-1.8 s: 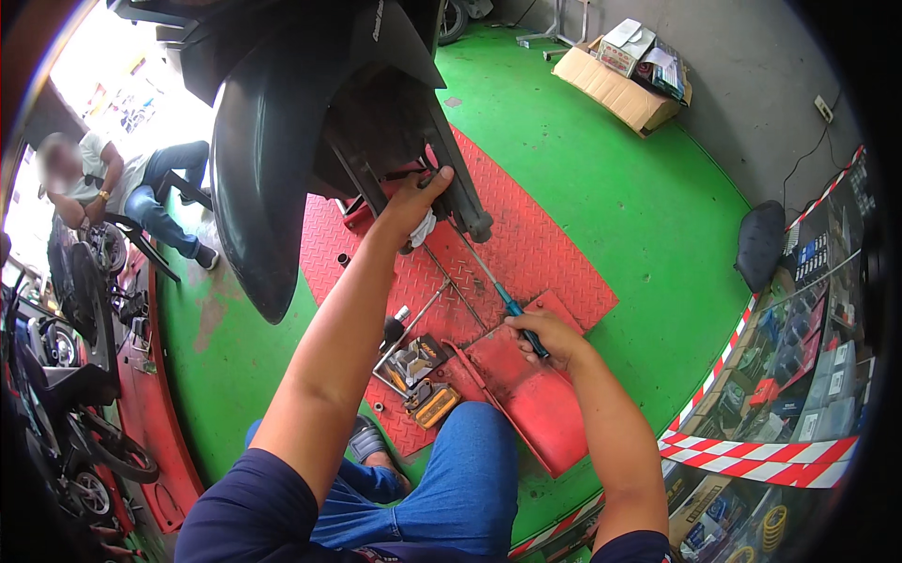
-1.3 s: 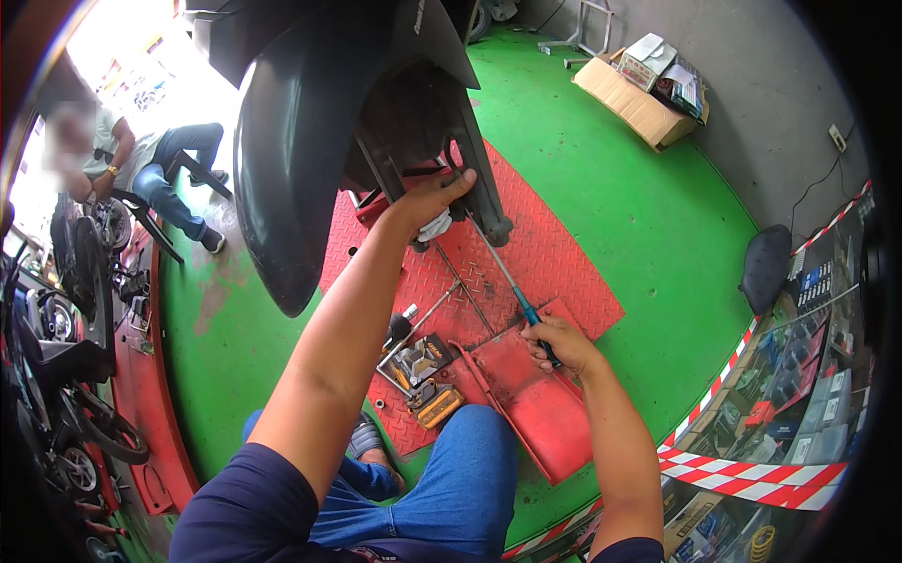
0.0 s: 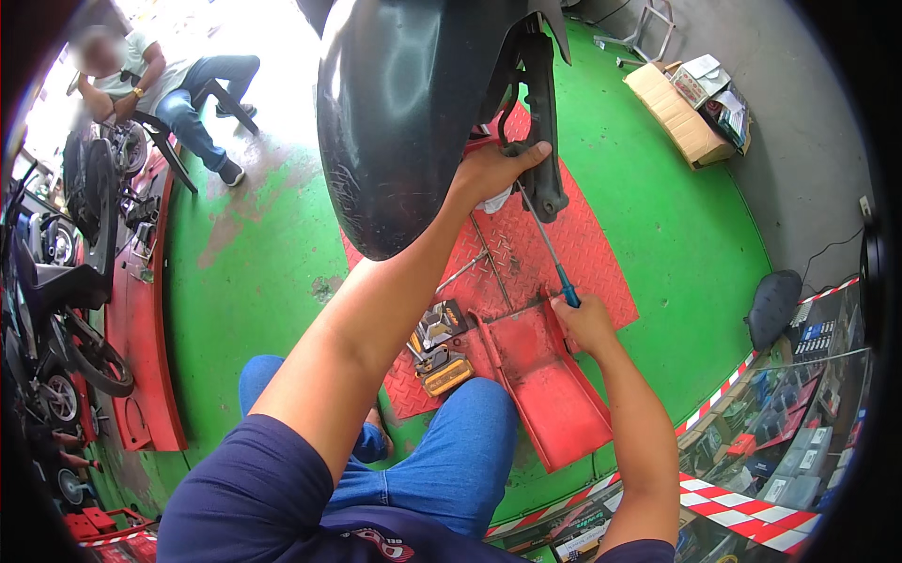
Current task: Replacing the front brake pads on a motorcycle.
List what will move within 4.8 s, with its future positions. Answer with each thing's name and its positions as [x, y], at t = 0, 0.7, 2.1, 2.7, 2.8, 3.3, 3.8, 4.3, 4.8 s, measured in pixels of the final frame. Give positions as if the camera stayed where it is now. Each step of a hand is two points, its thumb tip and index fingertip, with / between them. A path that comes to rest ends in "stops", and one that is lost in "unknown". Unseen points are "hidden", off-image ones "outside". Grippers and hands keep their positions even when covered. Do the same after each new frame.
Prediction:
small whitish plastic bag: [493, 200] [488, 197] [487, 212] stops
left hand: [548, 149]/[509, 176] [543, 149]/[502, 172] [541, 192]/[525, 164] [541, 191]/[515, 159] [542, 191]/[511, 158] [546, 189]/[516, 162] [544, 192]/[512, 160] stops
right hand: [557, 300]/[567, 318] [545, 300]/[550, 310] [555, 306]/[569, 322] [551, 299]/[566, 318] [550, 298]/[566, 316] [539, 296]/[554, 313] [546, 297]/[553, 320] [546, 297]/[559, 320] [548, 287]/[551, 301]

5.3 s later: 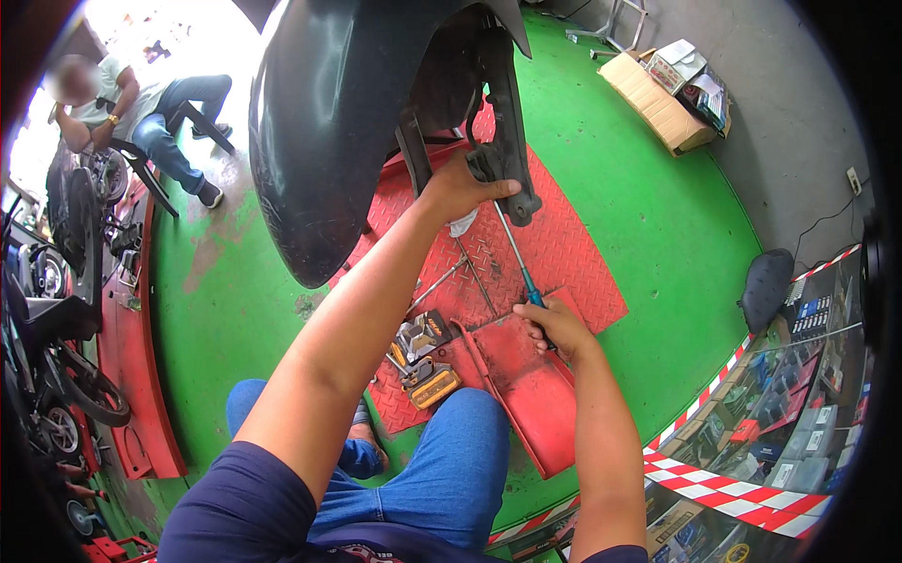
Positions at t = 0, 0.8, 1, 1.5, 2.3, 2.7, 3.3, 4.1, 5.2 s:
small whitish plastic bag: [462, 222] [460, 226] [460, 226] [461, 224] [461, 225] [459, 225] [459, 224] hidden [472, 240]
left hand: [512, 187]/[495, 172] [513, 198]/[479, 163] [516, 197]/[478, 165] [516, 202]/[487, 166] [511, 201]/[478, 163] [511, 202]/[477, 162] [512, 201]/[479, 160] [527, 201]/[480, 158] [530, 199]/[474, 158]
right hand: [521, 309]/[529, 323] [531, 299]/[544, 319] [532, 293]/[540, 309] [523, 300]/[534, 315] [525, 304]/[535, 317] [527, 290]/[536, 304] [524, 298]/[536, 312] [564, 289]/[550, 308] [550, 297]/[539, 319]

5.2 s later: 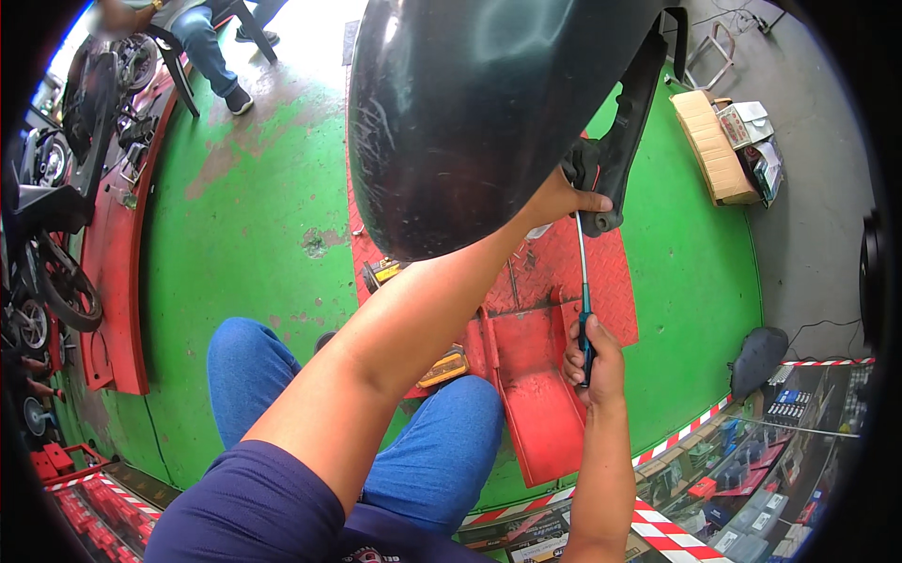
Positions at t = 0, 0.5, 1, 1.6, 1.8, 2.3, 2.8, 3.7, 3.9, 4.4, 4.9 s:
long screwdriver with teal handle: [585, 296] [591, 295] [587, 299] [589, 299] [585, 301] [586, 301] [583, 299] [581, 305] [588, 338] [533, 342] [535, 306]
small whitish plastic bag: [537, 231] [534, 227] [536, 226] [536, 226] [535, 227] [534, 226] [531, 227] [522, 219] [510, 220] [439, 217] [355, 274]
left hand: [614, 212]/[564, 146] [605, 211]/[555, 150] [601, 210]/[551, 150] [600, 210]/[550, 152] [601, 211]/[551, 153] [600, 210]/[552, 154] [595, 212]/[553, 144] [584, 204]/[557, 139] [557, 182]/[534, 134] [482, 159]/[466, 163] [370, 233]/[351, 242]
right hand: [596, 315]/[578, 333] [606, 315]/[585, 336] [603, 320]/[581, 337] [607, 317]/[587, 336] [601, 317]/[580, 339] [604, 317]/[583, 339] [601, 316]/[583, 336] [597, 330]/[581, 349] [597, 365]/[587, 380] [536, 381]/[548, 375] [394, 312]/[409, 296]

